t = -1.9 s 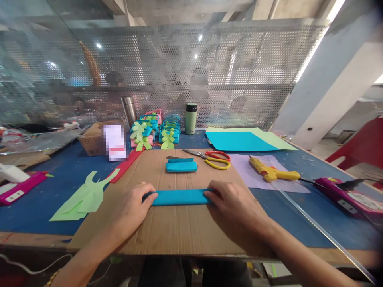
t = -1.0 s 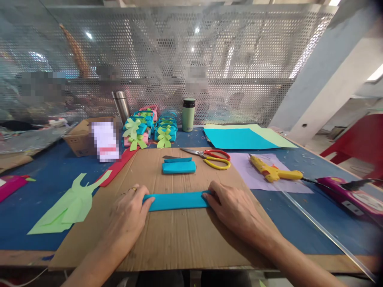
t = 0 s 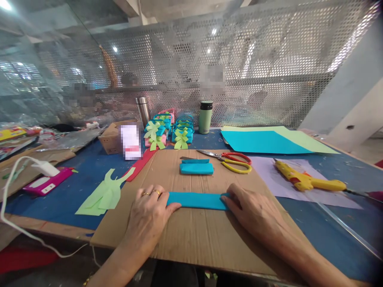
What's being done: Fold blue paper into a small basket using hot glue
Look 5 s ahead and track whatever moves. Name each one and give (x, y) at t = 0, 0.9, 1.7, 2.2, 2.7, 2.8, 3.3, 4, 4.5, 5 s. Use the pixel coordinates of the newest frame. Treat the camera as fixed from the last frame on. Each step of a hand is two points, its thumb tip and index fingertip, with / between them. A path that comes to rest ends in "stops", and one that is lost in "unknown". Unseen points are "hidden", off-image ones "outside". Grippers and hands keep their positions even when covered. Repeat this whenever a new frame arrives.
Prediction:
left hand: (176, 199)/(169, 199) (183, 226)/(169, 199) (191, 230)/(196, 202) (197, 232)/(199, 201) (199, 233)/(197, 200) (199, 234)/(198, 202) (192, 231)/(195, 203) (192, 225)/(189, 203) (201, 205)/(190, 203) (205, 211)/(189, 210)
right hand: (228, 197)/(235, 204) (226, 197)/(234, 203) (233, 197)/(230, 199) (219, 217)/(217, 221) unknown

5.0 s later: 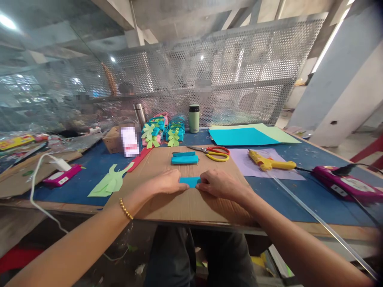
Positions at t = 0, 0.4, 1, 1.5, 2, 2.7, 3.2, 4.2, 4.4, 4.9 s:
long blue paper strip: (186, 183) (184, 182) (178, 182) (178, 182) (181, 184) (184, 184) (183, 186) (183, 184) (183, 184) (188, 185)
metal knife blade: (183, 154) (183, 154) (183, 154) (183, 154) (183, 154) (183, 154) (183, 154) (194, 157) (196, 158) (225, 165)
folded blue paper bundle: (185, 159) (185, 159) (185, 159) (185, 159) (185, 159) (185, 159) (185, 159) (184, 155) (177, 154) (172, 153)
left hand: (189, 187)/(177, 187) (177, 187)/(167, 184) (155, 186)/(148, 185) (156, 174)/(155, 179) (183, 188)/(196, 186) (182, 188)/(196, 187) (154, 191)/(172, 186) (185, 158)/(187, 155) (178, 156)/(178, 156) (199, 170)/(195, 169)
right hand: (199, 185)/(206, 189) (200, 184)/(208, 189) (201, 184)/(210, 188) (201, 184)/(210, 189) (203, 186)/(211, 191) (209, 179)/(207, 185) (207, 194)/(208, 198) (197, 159)/(200, 161) (206, 159)/(205, 161) (231, 172)/(233, 175)

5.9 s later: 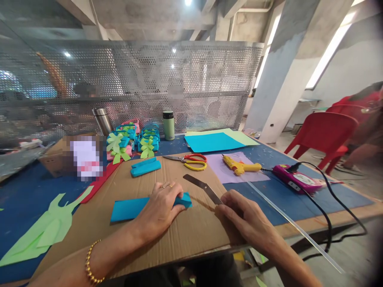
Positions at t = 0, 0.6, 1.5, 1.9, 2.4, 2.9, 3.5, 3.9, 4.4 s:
long blue paper strip: (151, 206) (151, 213) (150, 215) (149, 215) (151, 215) (152, 214) (153, 213) (155, 213) (161, 213)
metal knife blade: (206, 188) (200, 214) (192, 224) (193, 226) (188, 227) (182, 230) (175, 230) stops
left hand: (182, 204)/(182, 201) (175, 203)/(182, 203) (163, 215)/(181, 208) (156, 212)/(182, 208) (156, 213)/(182, 208) (154, 214)/(181, 208) (155, 213)/(181, 209) (154, 213)/(179, 206) (140, 250)/(145, 211)
right hand: (221, 204)/(224, 211) (225, 215)/(211, 215) (219, 229)/(200, 222) (222, 234)/(203, 231) (212, 233)/(193, 227) (205, 235)/(187, 231) (200, 236)/(184, 234) (198, 238)/(186, 237) (200, 245)/(186, 232)

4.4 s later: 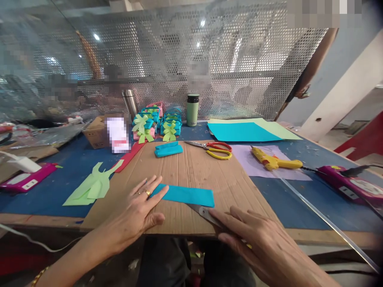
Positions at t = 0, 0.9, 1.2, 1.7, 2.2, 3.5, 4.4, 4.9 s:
long blue paper strip: (181, 195) (198, 204) (197, 205) (198, 205) (198, 205) (193, 204) stops
metal knife blade: (202, 211) (218, 219) (217, 225) (205, 224) (197, 221) (188, 224) (173, 219) (175, 221)
left hand: (165, 220)/(169, 189) (180, 201)/(204, 200) (179, 201)/(204, 200) (179, 198)/(206, 199) (177, 197)/(206, 200) (154, 203)/(175, 200) (153, 203)/(176, 199) (162, 201)/(176, 197)
right hand: (224, 230)/(209, 215) (244, 236)/(223, 221) (247, 243)/(222, 226) (233, 242)/(208, 223) (224, 241)/(201, 225) (217, 241)/(191, 220) (197, 234)/(178, 222) (197, 236)/(180, 224)

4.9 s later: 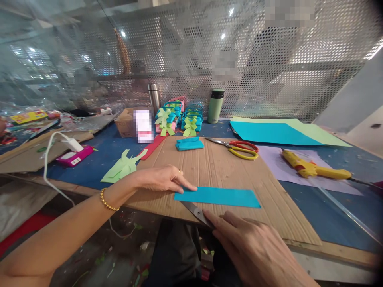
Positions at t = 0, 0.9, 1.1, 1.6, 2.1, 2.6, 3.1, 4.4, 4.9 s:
metal knife blade: (197, 212) (234, 188) (262, 165) (248, 160) (244, 164) (247, 152) (245, 151) (239, 158) (239, 158)
folded blue paper bundle: (190, 144) (190, 144) (190, 144) (190, 144) (190, 144) (201, 145) (196, 143) (192, 144) (192, 144)
left hand: (185, 192)/(198, 190) (183, 190)/(195, 188) (183, 190)/(196, 180) unknown
right hand: (220, 229)/(202, 215) (266, 207)/(251, 204) (284, 179)/(277, 183) (256, 166)/(252, 170) (252, 170)/(254, 177) (263, 169)/(254, 170) (255, 163)/(249, 166) (248, 169)/(250, 183) (245, 173)/(245, 182)

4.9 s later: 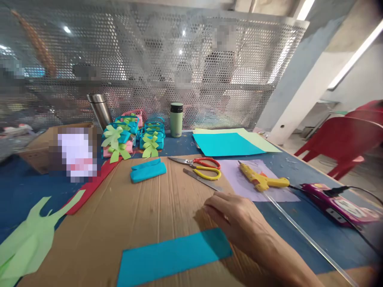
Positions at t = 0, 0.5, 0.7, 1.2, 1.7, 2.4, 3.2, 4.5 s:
long blue paper strip: (177, 256) (177, 256) (184, 253) (181, 249) (177, 230) (169, 231) (178, 218) (177, 228)
long blue paper strip: hidden hidden hidden hidden hidden (158, 162) (178, 190) (178, 190)
right hand: (209, 203)/(210, 214) (204, 209)/(206, 216) (204, 241)/(210, 232) (204, 233)/(210, 233) (200, 215)/(200, 214) (203, 223)/(193, 220) (215, 220)/(207, 206) (208, 222)/(213, 230)

